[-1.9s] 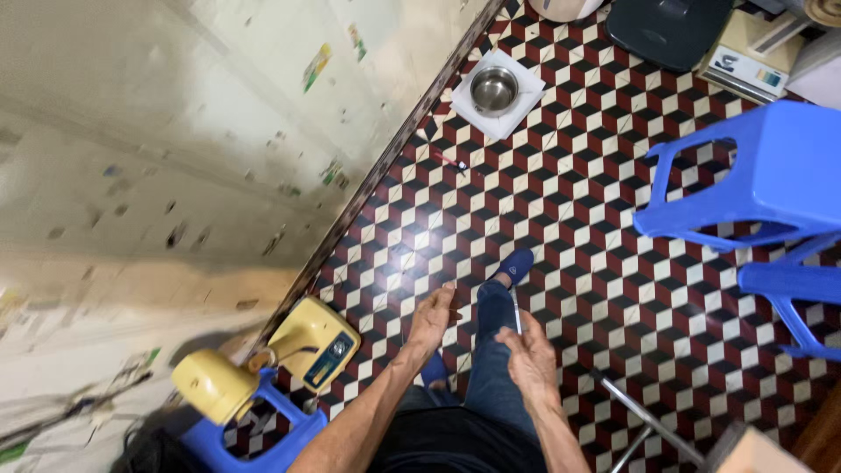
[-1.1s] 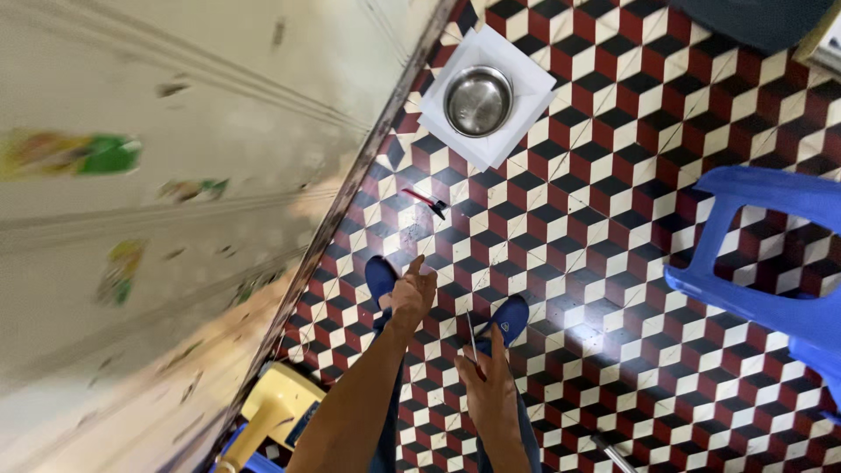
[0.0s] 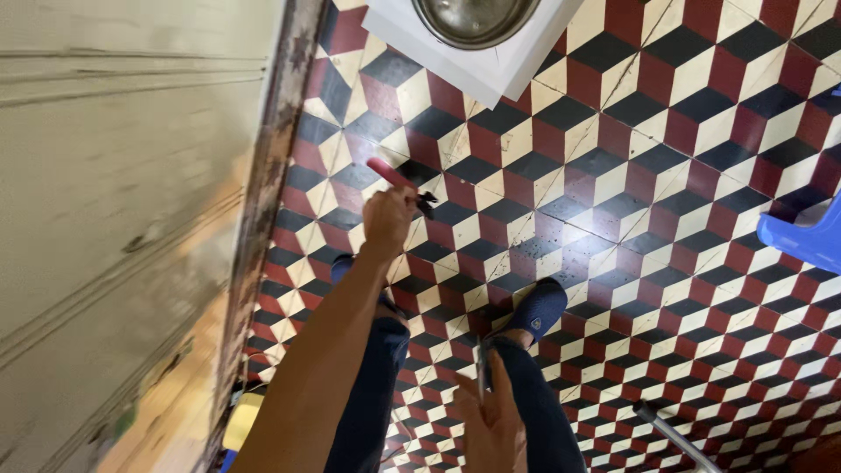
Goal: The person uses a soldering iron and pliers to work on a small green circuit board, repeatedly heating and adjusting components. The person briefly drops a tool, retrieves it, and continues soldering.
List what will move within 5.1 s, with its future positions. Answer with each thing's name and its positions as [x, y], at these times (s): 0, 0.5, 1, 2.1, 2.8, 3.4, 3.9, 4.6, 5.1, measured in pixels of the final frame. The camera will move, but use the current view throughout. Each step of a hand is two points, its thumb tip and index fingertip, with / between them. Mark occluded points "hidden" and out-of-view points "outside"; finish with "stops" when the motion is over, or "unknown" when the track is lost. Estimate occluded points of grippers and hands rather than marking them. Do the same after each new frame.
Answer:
pink hair straightener arm cover: [398, 183] [594, 445] hidden outside outside outside outside outside outside
long screwdriver with dark handle: [482, 377] outside hidden outside outside outside outside outside outside
left hand: [420, 191]/[422, 187] outside unknown
right hand: [464, 387]/[498, 354] outside unknown

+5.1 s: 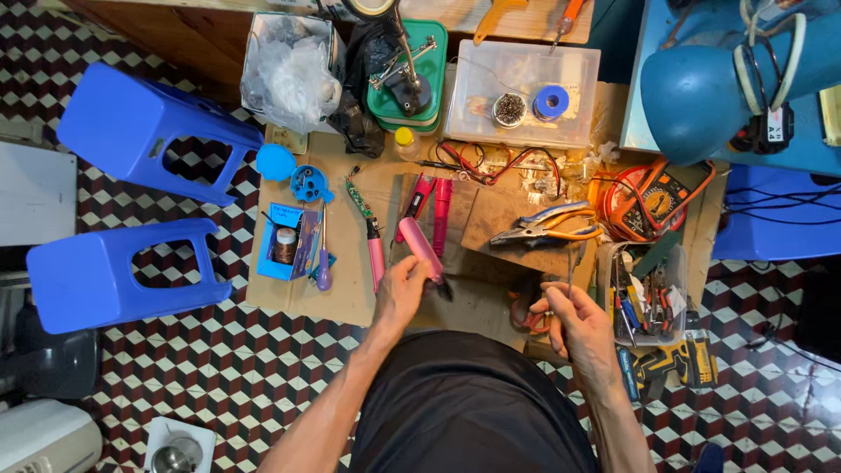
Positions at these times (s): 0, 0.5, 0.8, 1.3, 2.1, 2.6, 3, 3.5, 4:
pink hair straightener arm cover: [422, 251] [430, 232] stops
pink hair straightener body with green circuit board: [376, 252] [376, 252] [376, 252] [376, 252] [416, 247] [530, 237] [529, 230] [532, 229] [532, 238]
long screwdriver with dark handle: [569, 294] [573, 325] [560, 330] [610, 293] [572, 328] [602, 238] [598, 224] [597, 229] [593, 230]
left hand: [429, 260]/[432, 268] [428, 237]/[423, 240] [438, 220]/[435, 207] [439, 260]/[442, 258] [426, 246]/[408, 238] [534, 258]/[520, 222] [534, 237]/[532, 208] [544, 238]/[541, 206] [542, 243]/[540, 214]
right hand: [554, 291]/[542, 285] [559, 325]/[553, 324] [551, 330]/[543, 331] [597, 294]/[591, 300] [555, 329]/[560, 355] [582, 221]/[565, 226] [580, 211]/[563, 217] [575, 217]/[565, 215] [572, 218]/[562, 224]

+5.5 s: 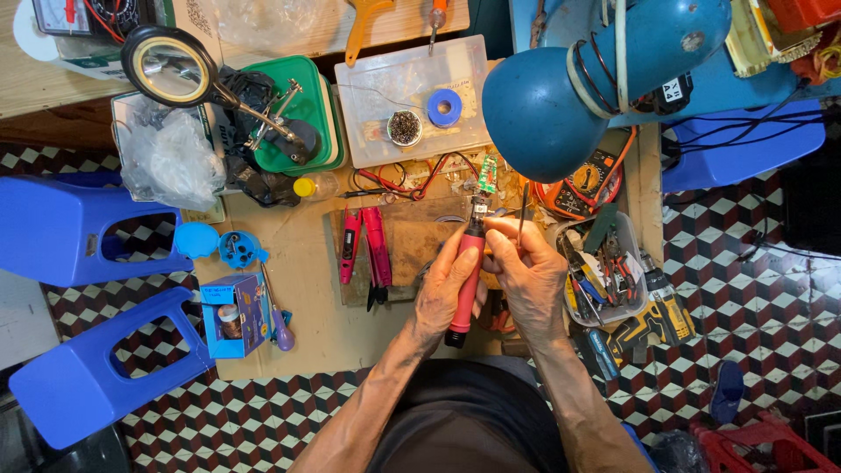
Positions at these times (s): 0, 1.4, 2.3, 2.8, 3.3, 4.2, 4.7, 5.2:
pink hair straightener body with green circuit board: [469, 263] [460, 269] [466, 267] [468, 268] [448, 244] [463, 243] [453, 241] [435, 257]
long screwdriver with dark handle: [520, 234] [514, 233] [504, 228] [505, 233] [497, 287] [502, 293] [492, 297] [489, 280]
left hand: [470, 252]/[475, 223] [456, 260]/[467, 240] [483, 275]/[466, 233] [485, 278]/[470, 235] [451, 234]/[451, 219] [466, 241]/[468, 221] [439, 214]/[451, 207] [435, 222]/[443, 220]
right hand: [494, 236]/[492, 220] [499, 228]/[490, 227] [501, 230]/[488, 229] [501, 231]/[492, 234] [482, 281]/[469, 278] [486, 301]/[474, 288] [471, 305]/[467, 297] [488, 278]/[470, 268]

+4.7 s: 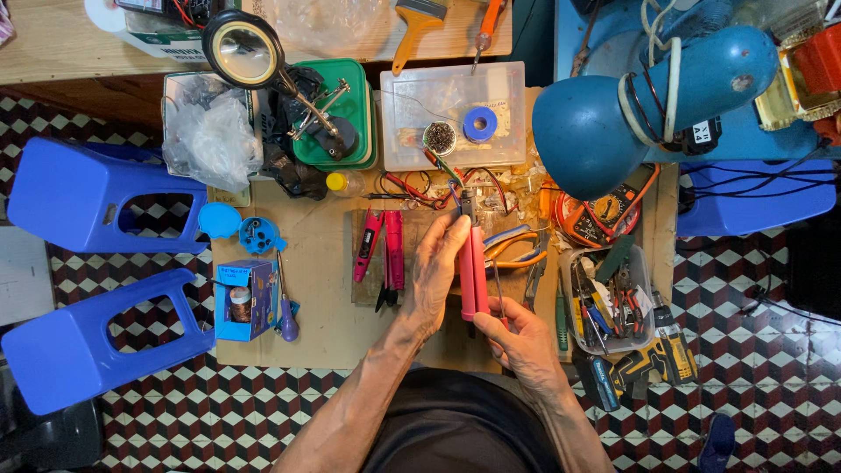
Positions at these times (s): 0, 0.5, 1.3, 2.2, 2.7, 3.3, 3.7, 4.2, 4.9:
pink hair straightener body with green circuit board: [470, 252] [452, 265] [443, 254] [466, 249] [464, 254] [465, 253] [465, 255] [468, 258] [444, 262]
long screwdriver with dark handle: [502, 313] [501, 295] [506, 291] [517, 279] [517, 280] [516, 282] [515, 275] [517, 273] [561, 291]
left hand: [462, 223]/[473, 219] [457, 231]/[463, 231] [464, 248]/[452, 232] [485, 248]/[480, 223] [485, 253]/[479, 227] [489, 254]/[478, 228] [487, 262]/[477, 231] [487, 266]/[479, 235] [448, 238]/[464, 243]
right hand: [480, 317]/[477, 310] [501, 293]/[484, 281] [495, 261]/[486, 238] [505, 239]/[498, 243] [504, 238]/[498, 250] [505, 237]/[502, 247] [507, 236]/[498, 243] [508, 232]/[500, 239] [557, 270]/[546, 258]

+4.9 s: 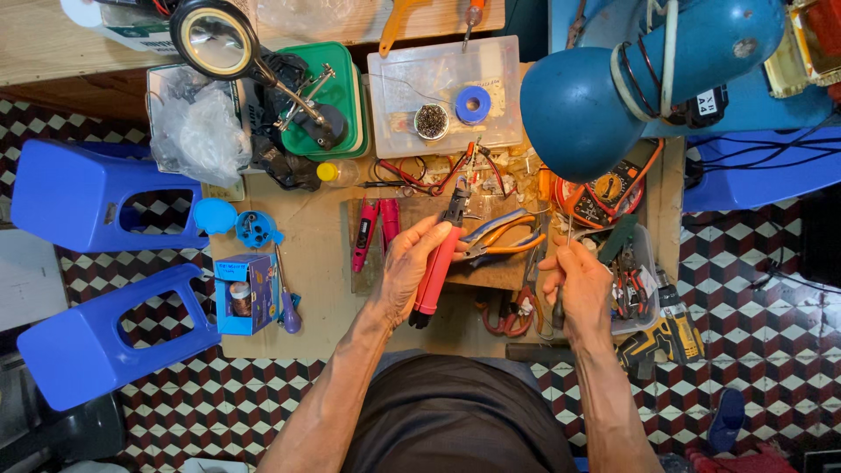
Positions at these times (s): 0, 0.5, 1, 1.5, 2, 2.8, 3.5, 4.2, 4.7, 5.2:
pink hair straightener body with green circuit board: [442, 250] [438, 258] [434, 260] [409, 264] [371, 267] [320, 289] [369, 288] [382, 279] [441, 249] [442, 257]
long screwdriver with dark handle: [564, 273] [548, 265] [541, 259] hidden hidden hidden hidden hidden hidden hidden
blue and orange handled pliers: [489, 229] [489, 229] [489, 229] [489, 229] [489, 229] [489, 229] [469, 246] [557, 262] [551, 269] [543, 277]
orange handled pliers: [499, 244] [499, 244] [499, 244] [499, 244] [499, 244] [499, 244] [476, 255] [542, 271] [537, 277] [532, 282]
left hand: [444, 225]/[461, 229] [429, 224]/[459, 242] [427, 222]/[452, 241] [413, 224]/[424, 224] [367, 226]/[378, 222] [301, 250]/[315, 247] [358, 248]/[373, 247] [377, 235]/[392, 233] [442, 208]/[449, 208] [438, 220]/[453, 219]
right hand: [559, 252]/[548, 240] [537, 263]/[536, 251] [532, 258]/[538, 239] [629, 320]/[639, 311] [574, 275]/[574, 283] [515, 310]/[520, 306] [505, 245]/[494, 220] [535, 280]/[561, 265] [528, 253]/[526, 246] [507, 290]/[509, 276]

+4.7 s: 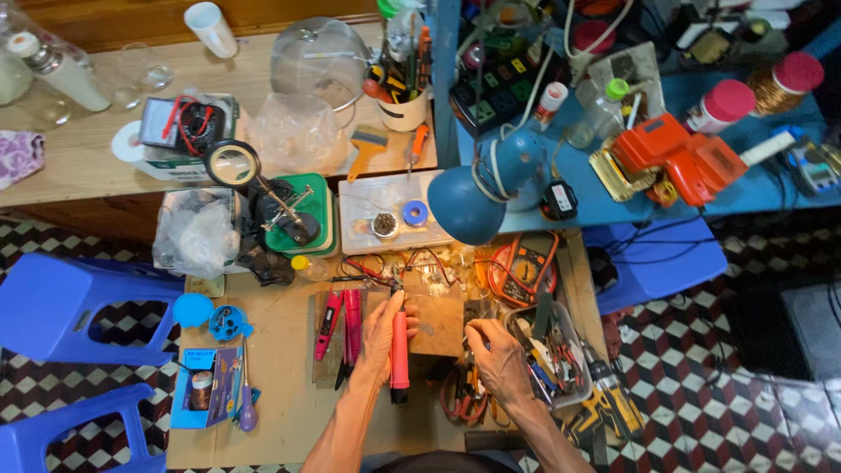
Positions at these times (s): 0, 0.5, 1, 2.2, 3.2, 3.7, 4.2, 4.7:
left hand: [398, 296]/[405, 299] [394, 306]/[409, 308] [384, 295]/[393, 297] [382, 294]/[400, 306] [406, 293]/[416, 306] [414, 296]/[423, 307] [417, 298]/[423, 305] [425, 302]/[428, 319]
right hand: [473, 333]/[472, 327] [454, 363]/[454, 348] [545, 402]/[551, 400] [520, 372]/[533, 369] [488, 334]/[484, 328] [479, 319]/[472, 313] [482, 319]/[471, 319] [473, 320]/[467, 334]

